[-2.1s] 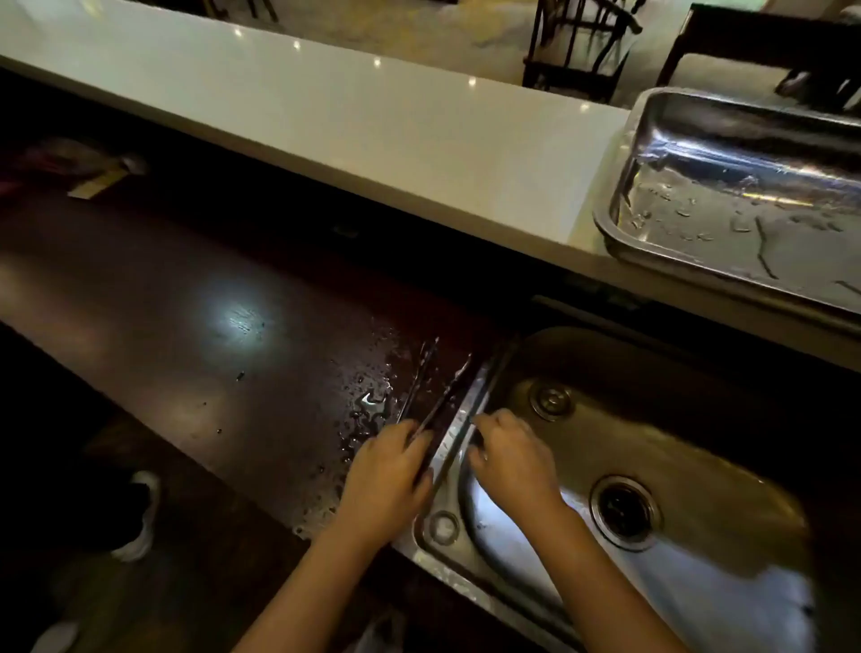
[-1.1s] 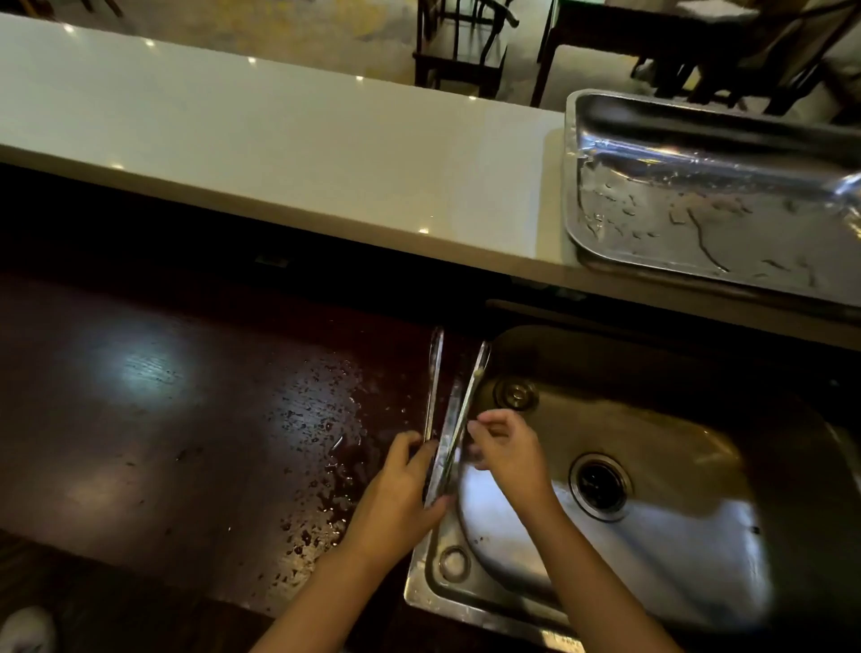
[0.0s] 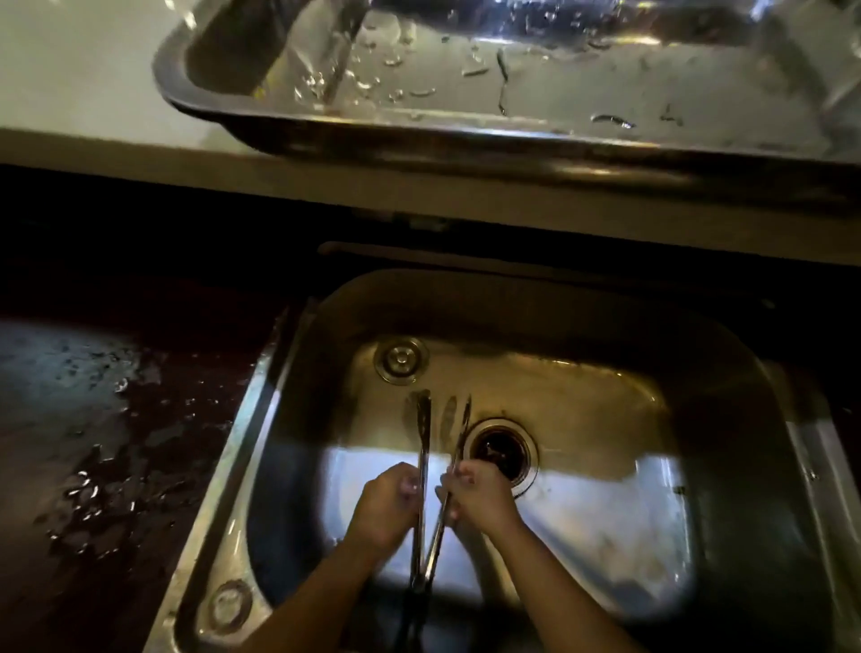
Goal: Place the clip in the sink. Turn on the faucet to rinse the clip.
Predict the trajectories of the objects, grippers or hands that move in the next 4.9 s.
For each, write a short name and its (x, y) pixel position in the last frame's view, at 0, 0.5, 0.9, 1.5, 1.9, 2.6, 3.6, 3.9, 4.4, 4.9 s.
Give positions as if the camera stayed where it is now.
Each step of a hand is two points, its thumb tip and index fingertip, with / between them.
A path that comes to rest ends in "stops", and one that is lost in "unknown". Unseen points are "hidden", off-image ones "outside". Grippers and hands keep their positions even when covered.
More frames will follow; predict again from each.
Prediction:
stainless steel tongs (clip): (435, 490) (433, 482) (434, 483) (436, 484) (436, 484) (436, 484) (436, 484) (433, 483) (457, 489) (539, 527)
left hand: (413, 486)/(426, 482) (413, 489)/(419, 469) (423, 482)/(416, 472) (636, 601)/(612, 556) outside/(659, 598) outside/(657, 601) (426, 489)/(428, 460) (417, 508)/(424, 473) (458, 511)/(462, 466) (527, 555)/(539, 546)
right hand: (447, 481)/(443, 487) (438, 474)/(445, 480) (465, 471)/(462, 478) (694, 594)/(693, 574) outside outside (458, 479)/(462, 458) (445, 489)/(443, 469) (479, 462)/(496, 451) (548, 512)/(555, 508)

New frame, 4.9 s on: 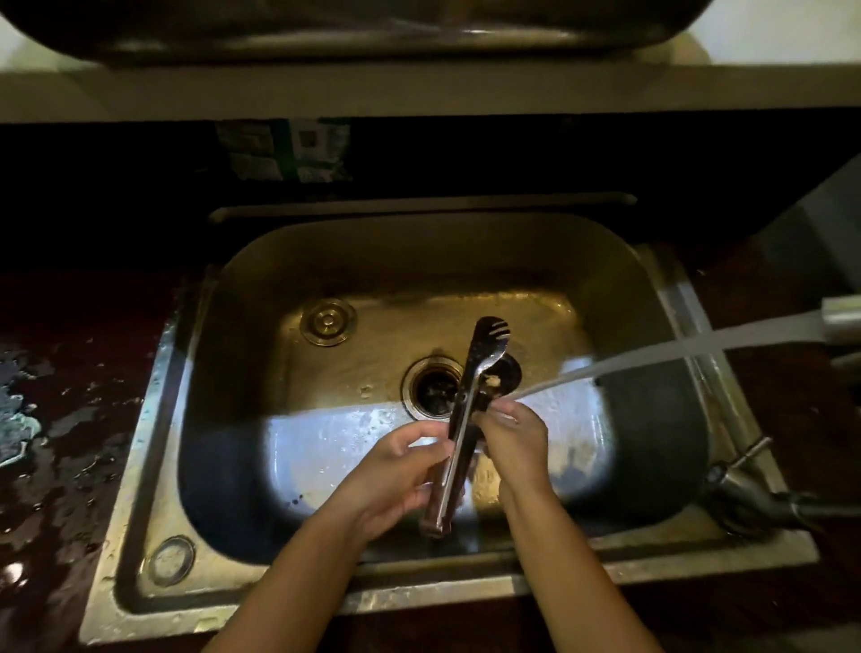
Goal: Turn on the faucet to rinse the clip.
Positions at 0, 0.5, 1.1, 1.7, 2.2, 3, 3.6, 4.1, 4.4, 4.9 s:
stainless steel tongs (clip): (464, 424) (489, 429) (492, 407) (524, 392) (514, 430) (530, 423) (510, 429) (516, 420) (528, 413) (517, 410)
left hand: (454, 445)/(464, 437) (471, 446)/(486, 441) (477, 433)/(499, 428) (501, 412)/(522, 408) (493, 448)/(498, 436) (511, 462)/(517, 474) (491, 467)/(494, 469) (490, 454)/(494, 456) (512, 449)/(513, 449) (501, 446)/(507, 449)
right hand: (474, 413)/(477, 406) (534, 411)/(524, 363) (525, 451)/(486, 415) (573, 396)/(545, 362) (597, 359)/(584, 351) (565, 352)/(560, 353) (564, 398)/(533, 371) (572, 391)/(548, 365) (582, 403)/(551, 360) (547, 421)/(573, 365)

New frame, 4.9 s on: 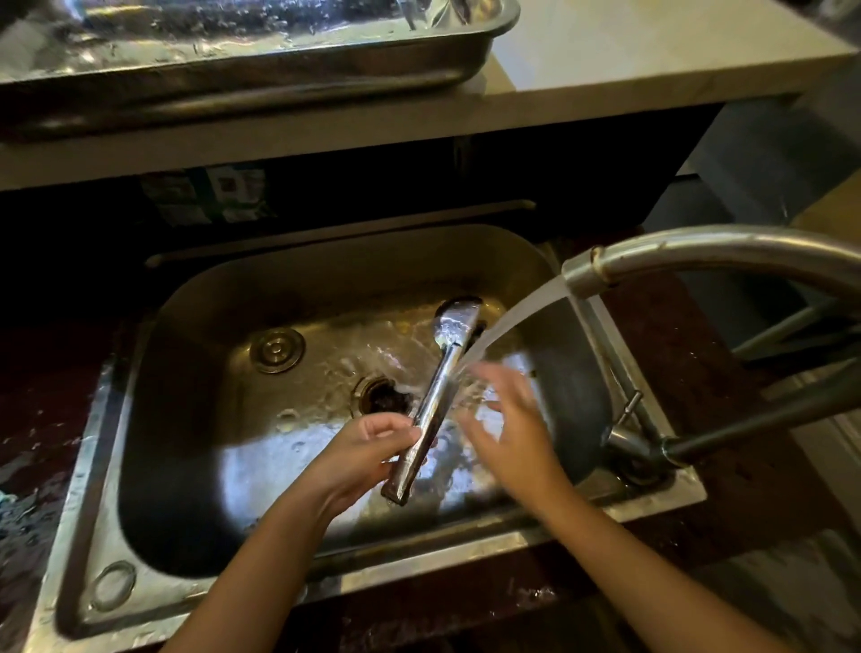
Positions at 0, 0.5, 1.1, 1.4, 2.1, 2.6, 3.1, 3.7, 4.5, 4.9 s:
stainless steel tongs (clip): (433, 401) (438, 423) (425, 420) (424, 420) (421, 406) (426, 418) (438, 408) (440, 391) (446, 394) (448, 404)
left hand: (422, 435)/(426, 437) (434, 431)/(449, 444) (413, 436)/(426, 448) (410, 436)/(424, 423) (411, 414)/(426, 412) (416, 431)/(432, 423) (465, 368)/(478, 360) (452, 379)/(463, 385) (429, 426)/(427, 403) (446, 401)/(459, 402)
right hand: (456, 406)/(476, 353) (430, 348)/(468, 335) (458, 350)/(470, 331) (484, 324)/(472, 327) (488, 351)/(471, 340) (480, 332)/(477, 332) (462, 360)/(472, 344) (467, 327)/(476, 315) (475, 331)/(478, 340) (474, 348)/(465, 334)

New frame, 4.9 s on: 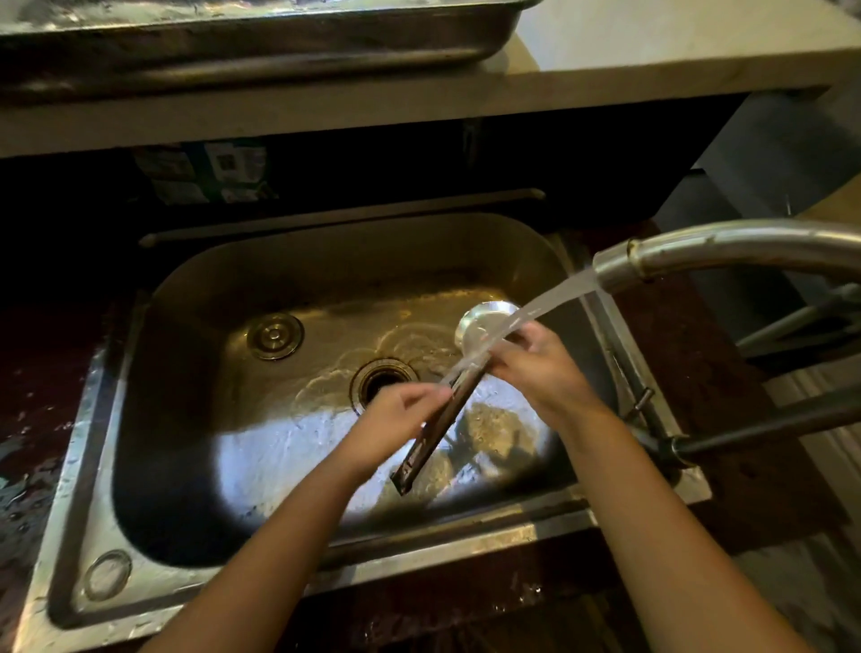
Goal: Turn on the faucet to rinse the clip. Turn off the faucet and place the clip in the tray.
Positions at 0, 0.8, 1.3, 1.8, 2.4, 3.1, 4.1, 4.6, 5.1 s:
stainless steel tongs (clip): (453, 397) (447, 405) (473, 363) (463, 303) (458, 317) (466, 358) (354, 407) (329, 447) (164, 287)
metal faucet lever: (640, 401) (640, 401) (640, 401) (640, 393) (640, 383) (636, 407) stops
left hand: (452, 394)/(464, 395) (455, 390)/(464, 389) (462, 409)/(475, 412) (477, 336)/(490, 344) (472, 345)/(489, 351) (474, 415)/(480, 412) (337, 406)/(338, 421) (312, 444)/(322, 441) (149, 348)/(105, 273)
right hand: (482, 340)/(473, 325) (469, 341)/(472, 324) (514, 316)/(523, 291) (574, 431)/(594, 380) (570, 430)/(587, 391) (482, 371)/(492, 358) (360, 396)/(365, 415) (337, 426)/(333, 433) (209, 324)/(170, 230)

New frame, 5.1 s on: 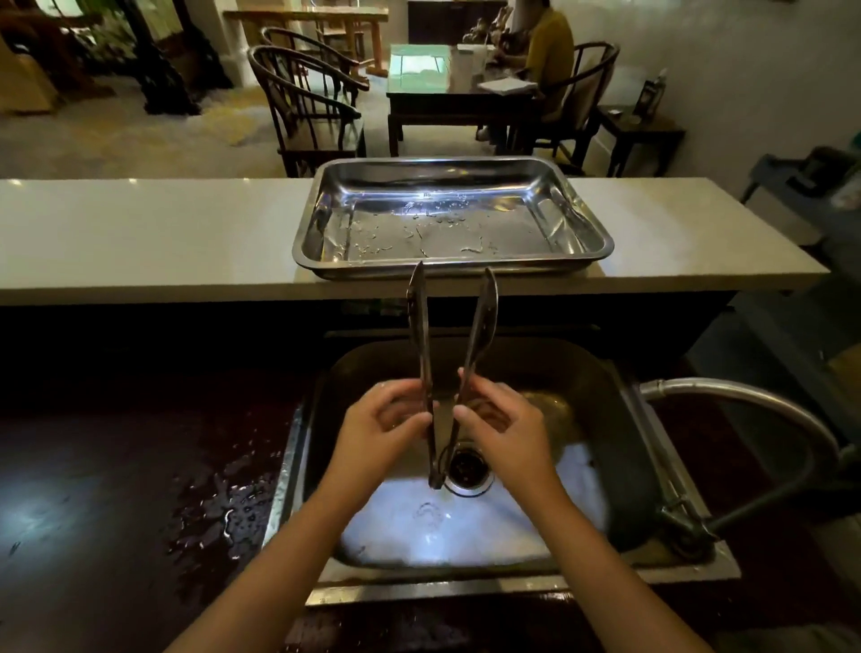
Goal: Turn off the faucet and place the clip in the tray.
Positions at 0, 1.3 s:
stainless steel tongs (clip): (447, 378) (448, 222)
left hand: (430, 404)/(433, 371) (440, 225)/(438, 229)
right hand: (454, 396)/(460, 356) (458, 219)/(459, 212)

